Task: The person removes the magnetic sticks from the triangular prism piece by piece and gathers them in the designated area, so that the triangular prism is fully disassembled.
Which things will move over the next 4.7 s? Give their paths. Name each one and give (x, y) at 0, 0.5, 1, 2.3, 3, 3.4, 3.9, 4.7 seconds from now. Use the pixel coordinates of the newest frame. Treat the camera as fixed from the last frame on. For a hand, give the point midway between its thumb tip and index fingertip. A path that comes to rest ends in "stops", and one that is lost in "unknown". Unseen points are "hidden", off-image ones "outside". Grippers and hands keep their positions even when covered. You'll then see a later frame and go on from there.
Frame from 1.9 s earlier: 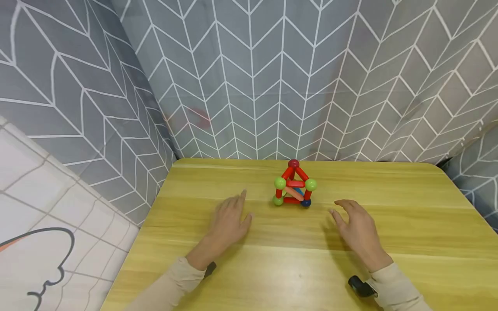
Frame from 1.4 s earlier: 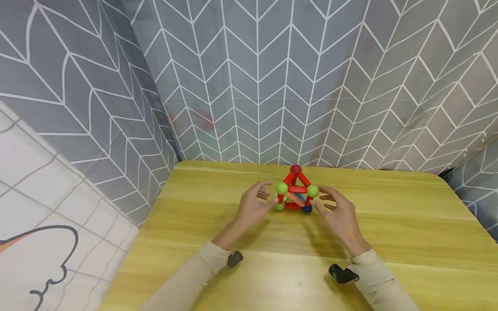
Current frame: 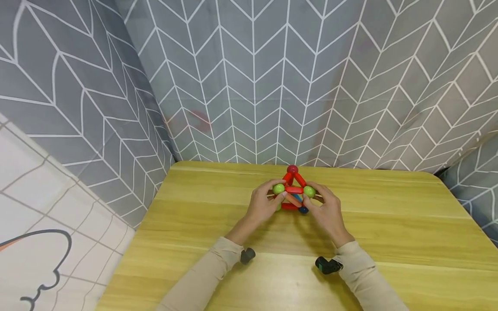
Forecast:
right hand: (303, 190) (303, 190) (303, 189) (305, 188) (305, 185) (306, 184) (308, 183) (311, 181)

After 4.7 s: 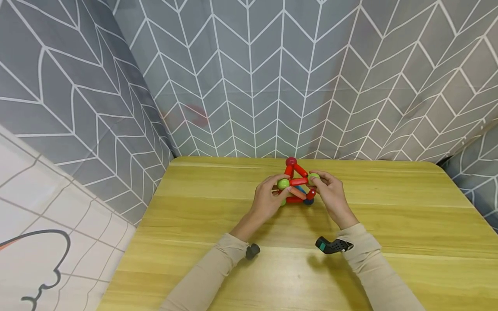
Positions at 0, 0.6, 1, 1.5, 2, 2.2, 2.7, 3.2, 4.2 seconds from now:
green magnetic ball: (314, 179) (325, 187) (327, 192) (323, 190) (319, 185) (315, 183) (311, 183) (309, 182) (306, 185)
right hand: (310, 175) (317, 173) (317, 179) (315, 187) (314, 184) (311, 183) (307, 182) (306, 181) (299, 168)

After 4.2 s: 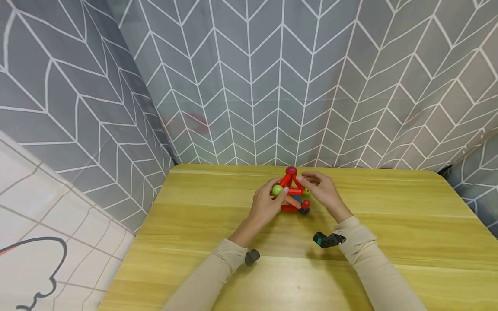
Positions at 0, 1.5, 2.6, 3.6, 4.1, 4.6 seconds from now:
red magnetic stick: (299, 184) (304, 181) (304, 182) (303, 185) (314, 186) (313, 189)
left hand: (285, 184) (277, 187) stops
right hand: (299, 175) (299, 179) (295, 179) (294, 185) (307, 184) (313, 188)

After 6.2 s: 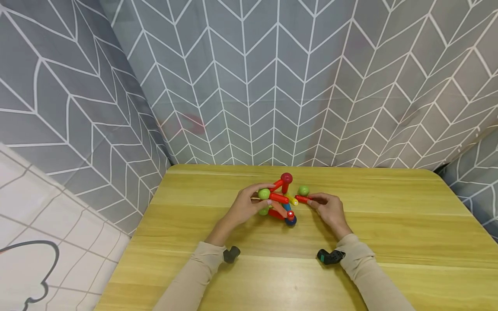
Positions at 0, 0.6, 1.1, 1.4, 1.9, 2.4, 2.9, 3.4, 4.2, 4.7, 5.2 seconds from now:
right hand: (307, 199) (308, 199) (310, 198) (312, 195) (299, 189) (287, 192) (280, 198) (274, 201) (271, 203) stops

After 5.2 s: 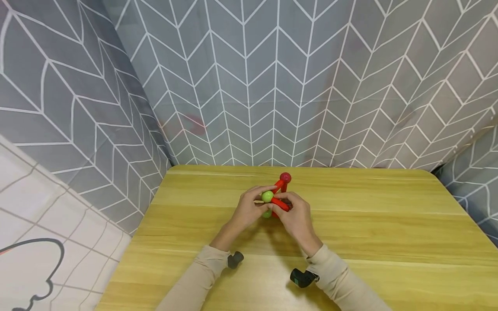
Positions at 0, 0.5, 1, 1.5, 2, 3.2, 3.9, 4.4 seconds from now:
red magnetic stick: (281, 204) (281, 204) (281, 206) (299, 206) (319, 208) (308, 224) (308, 218) (308, 216)
right hand: (269, 202) (270, 202) (271, 205) (292, 206) (315, 208) (307, 225) (308, 219) (310, 218)

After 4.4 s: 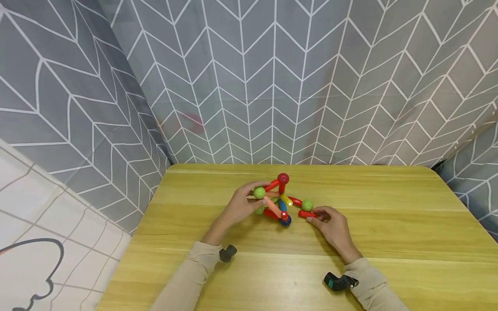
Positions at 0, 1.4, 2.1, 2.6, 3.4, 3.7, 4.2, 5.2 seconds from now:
magnetic stick prism structure: (275, 202) (269, 207) (268, 215) stops
dark red magnetic ball: (283, 179) (283, 179) (282, 197) (282, 198) (283, 198) (284, 195) (295, 191) (308, 193)
left hand: (267, 194) (265, 192) (265, 199) (264, 202) stops
right hand: (309, 216) (313, 203) (283, 197) (278, 198) (278, 198) (279, 194) (290, 189) (304, 191)

